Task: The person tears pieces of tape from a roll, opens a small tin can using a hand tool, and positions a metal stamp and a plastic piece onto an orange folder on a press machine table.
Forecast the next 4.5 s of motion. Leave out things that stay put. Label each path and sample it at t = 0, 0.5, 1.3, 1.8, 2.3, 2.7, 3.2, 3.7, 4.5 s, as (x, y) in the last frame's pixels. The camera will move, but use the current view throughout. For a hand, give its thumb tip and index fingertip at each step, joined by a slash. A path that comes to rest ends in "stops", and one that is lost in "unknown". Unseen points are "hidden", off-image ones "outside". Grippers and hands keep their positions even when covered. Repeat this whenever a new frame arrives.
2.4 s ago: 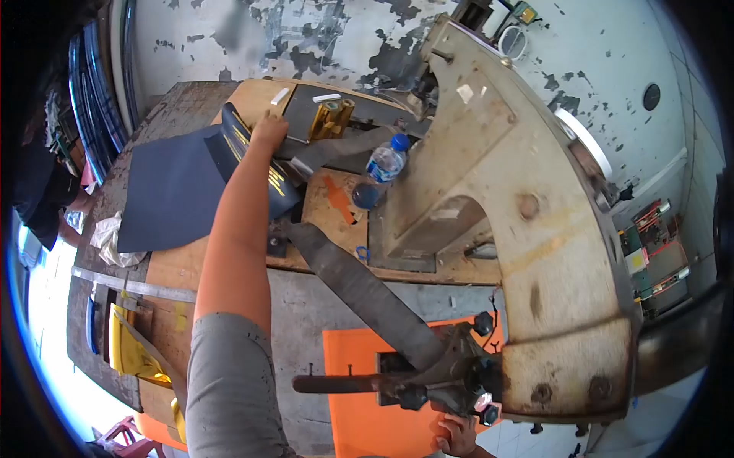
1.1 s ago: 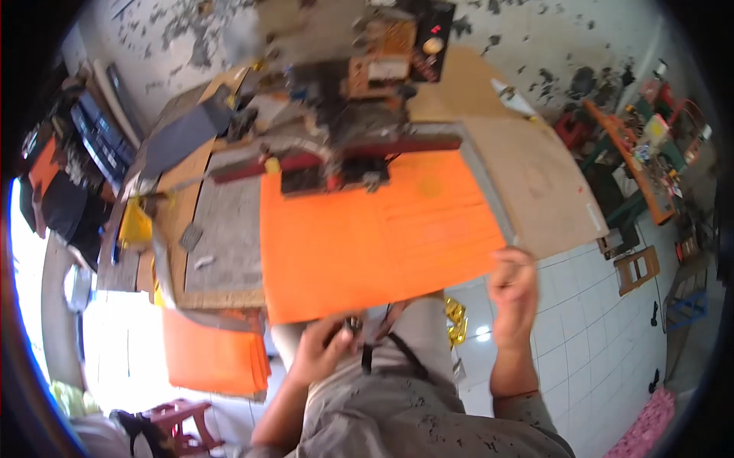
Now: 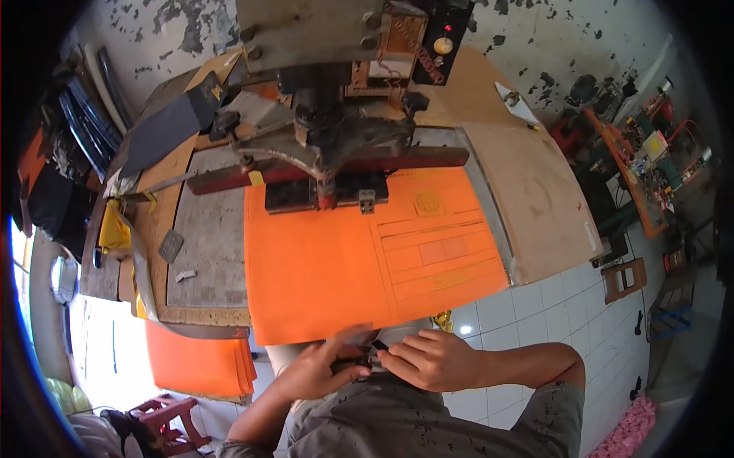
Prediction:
screwdriver with yellow and black handle: (360, 361) (374, 367) (319, 359) (300, 356) (398, 326) (508, 267) (536, 276) (545, 266) (533, 280)
small yellow tin can: hidden outside outside outside (498, 230) (505, 239) (496, 238) stops
left hand: (365, 372)/(361, 323) (383, 382)/(384, 331) (314, 371)/(322, 353) (292, 363)/(301, 354) (393, 342)/(395, 329) (511, 262)/(502, 256) (502, 256)/(494, 213) (501, 255)/(496, 227) (500, 256)/(495, 225)
right hand: (397, 365)/(391, 353) (394, 375)/(395, 366) outside outside (494, 241)/(505, 214) (515, 280)/(522, 247) (541, 291)/(538, 268) (557, 270)/(544, 263) (534, 289)/(528, 266)

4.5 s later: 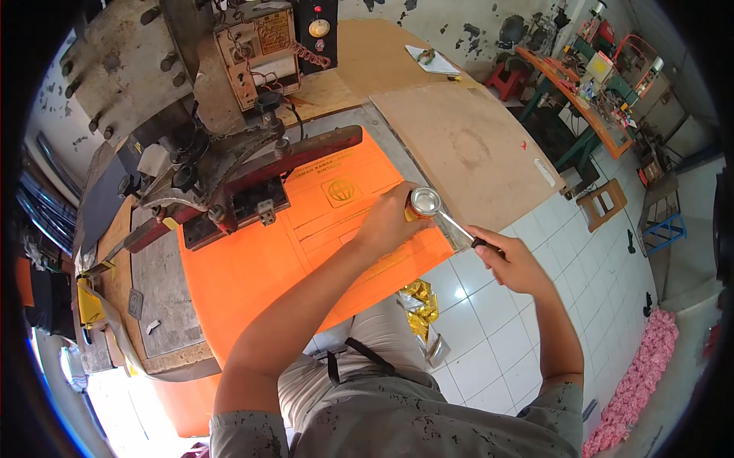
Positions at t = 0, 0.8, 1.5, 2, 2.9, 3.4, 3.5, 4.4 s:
screwdriver with yellow and black handle: (475, 240) (469, 254) (486, 242) (494, 235) (493, 239) (489, 239) (489, 249) (504, 178)
small yellow tin can: (422, 206) (425, 205) (442, 200) (452, 202) (452, 202) (452, 200) (454, 200) (459, 197)
round silver can lid: (425, 200) (427, 199) (445, 194) (454, 195) (456, 194) (456, 193) (457, 193) (462, 191)
left hand: (432, 225)/(418, 192) (438, 220)/(416, 191) (451, 218)/(435, 185) (460, 218)/(446, 190) (456, 216)/(445, 183) (456, 220)/(444, 190) (457, 217)/(443, 189) (469, 204)/(456, 167)
right hand: (477, 251)/(466, 227) (473, 252)/(461, 234) (488, 250)/(481, 225) (498, 246)/(491, 225) (497, 244)/(487, 226) (490, 246)/(483, 227) (491, 243)/(478, 229) (502, 185)/(505, 171)

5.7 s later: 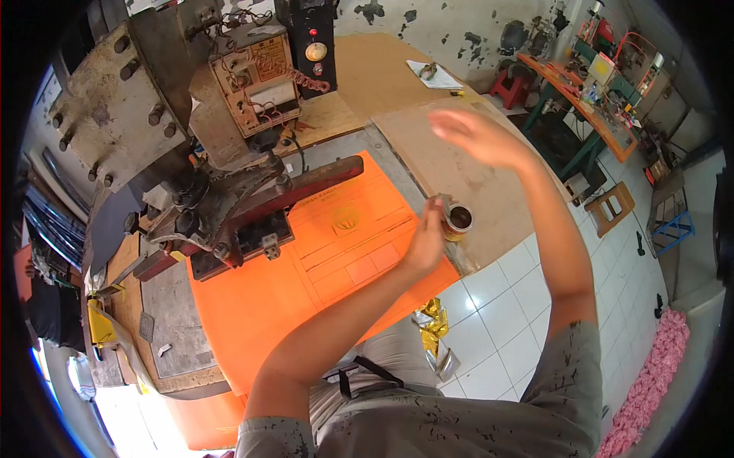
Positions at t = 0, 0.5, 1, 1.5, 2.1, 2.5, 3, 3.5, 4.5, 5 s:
small yellow tin can: (456, 223) (464, 217) (475, 208) (481, 208) stops
round silver can lid: (439, 206) (438, 176) (451, 194) stops
orange printed folder: (312, 273) (312, 273) (312, 273) (312, 273) (289, 287) (273, 302) (299, 315) (324, 303) (262, 320) (263, 325)
left hand: (436, 197)/(451, 200) (434, 154)/(439, 168) (435, 151)/(427, 159) (414, 321)/(398, 320) (231, 369)/(227, 357) (201, 379)/(198, 379) (278, 415)/(280, 412) (185, 346)/(179, 331) (146, 326)/(133, 319) (154, 329)/(137, 315)
right hand: (435, 132)/(429, 120) (457, 229)/(481, 182) (468, 220)/(488, 182) (481, 214)/(507, 185) (408, 290)/(391, 283) (391, 305)/(370, 300) (408, 332)/(386, 317) (413, 310)/(408, 294) (338, 372)/(315, 359) (330, 388)/(308, 374)

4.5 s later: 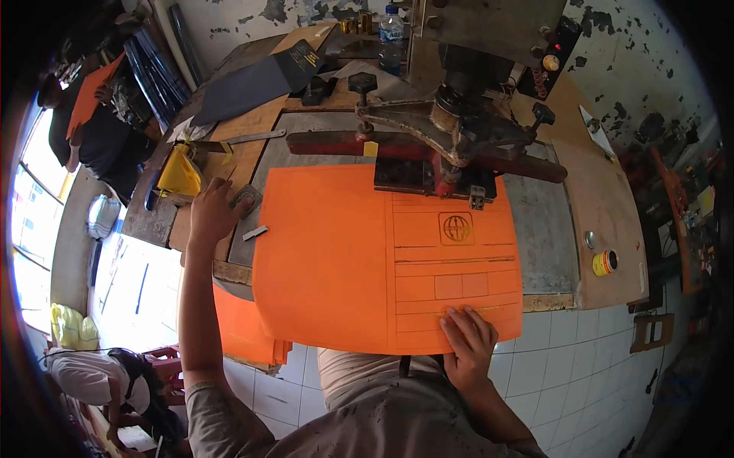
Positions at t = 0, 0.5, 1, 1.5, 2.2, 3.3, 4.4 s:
square metal logo stamp: (247, 200) (245, 198) (277, 226) (421, 331) (335, 223) stops
thin dark stamping strip: hidden (237, 177) (316, 229) (442, 304) (461, 284) (425, 266) (445, 266)
left hand: (245, 200)/(230, 186) (253, 208)/(238, 185) (279, 222)/(277, 202) (431, 335)/(442, 314) (339, 218)/(333, 199) (418, 295)/(420, 273) (421, 294)/(428, 266)
right hand: (451, 343)/(443, 321) (432, 354)/(427, 332) (422, 358)/(420, 333) (453, 308)/(448, 296) (472, 297)/(473, 289) (454, 274)/(444, 265) (468, 291)/(463, 269)

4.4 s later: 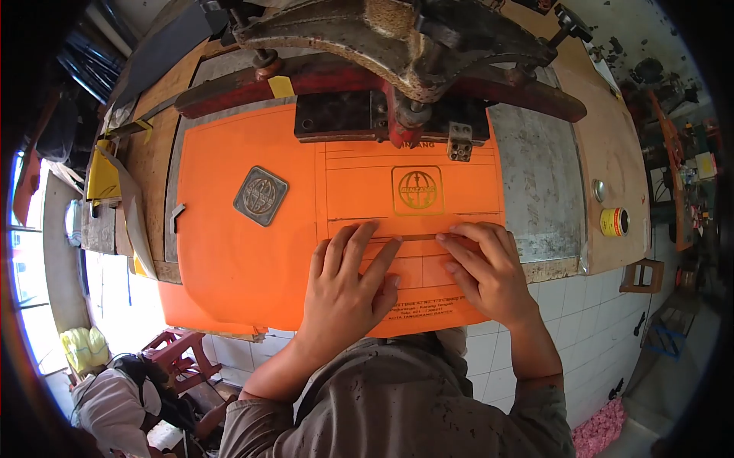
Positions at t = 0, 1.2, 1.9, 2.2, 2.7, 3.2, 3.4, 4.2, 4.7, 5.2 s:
left hand: (387, 277)/(392, 240) (387, 279)/(394, 242) (388, 278)/(401, 238) (388, 279)/(400, 239) (389, 278)/(402, 238) (389, 279)/(397, 237) (389, 279)/(397, 237) (388, 278)/(397, 237) (415, 291)/(422, 255) (415, 289)/(423, 253)

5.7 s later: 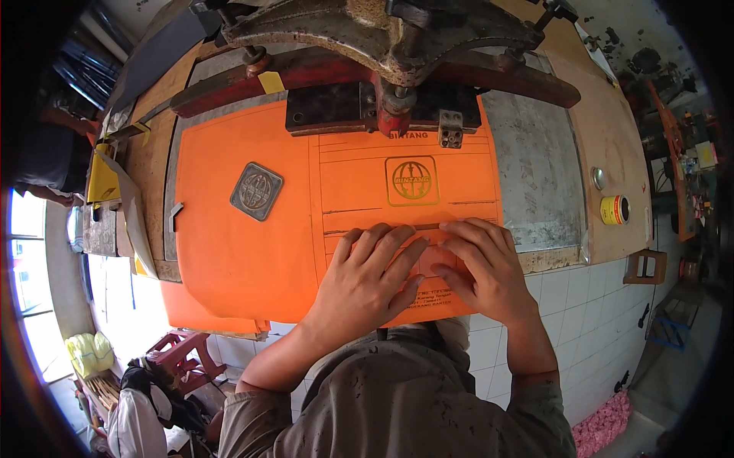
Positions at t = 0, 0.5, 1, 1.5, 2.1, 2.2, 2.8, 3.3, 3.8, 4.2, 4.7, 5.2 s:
square metal logo stamp: (256, 190) (258, 190) (254, 195) (381, 289) (418, 299) (419, 300) (530, 338) (542, 335) (552, 338) (553, 346) (556, 348) (552, 342)
left hand: (412, 277)/(419, 241) (281, 222)/(260, 185) (263, 218)/(235, 160) (367, 301)/(360, 254) (398, 302)/(396, 270) (397, 302)/(394, 276) (459, 352)/(468, 348) (531, 335)/(529, 317) (529, 331)/(542, 314) (541, 303)/(540, 316) (550, 316)/(548, 305) (546, 321)/(545, 319)
right hand: (439, 273)/(444, 248) (450, 275)/(463, 249) (457, 287)/(471, 265) (418, 319)/(430, 276) (439, 314)/(447, 277) (440, 314)/(447, 280) (542, 330)/(551, 310) (556, 334)/(564, 322) (564, 336)/(572, 324) (562, 341)/(571, 329) (565, 343)/(574, 332) (574, 336)/(579, 318)

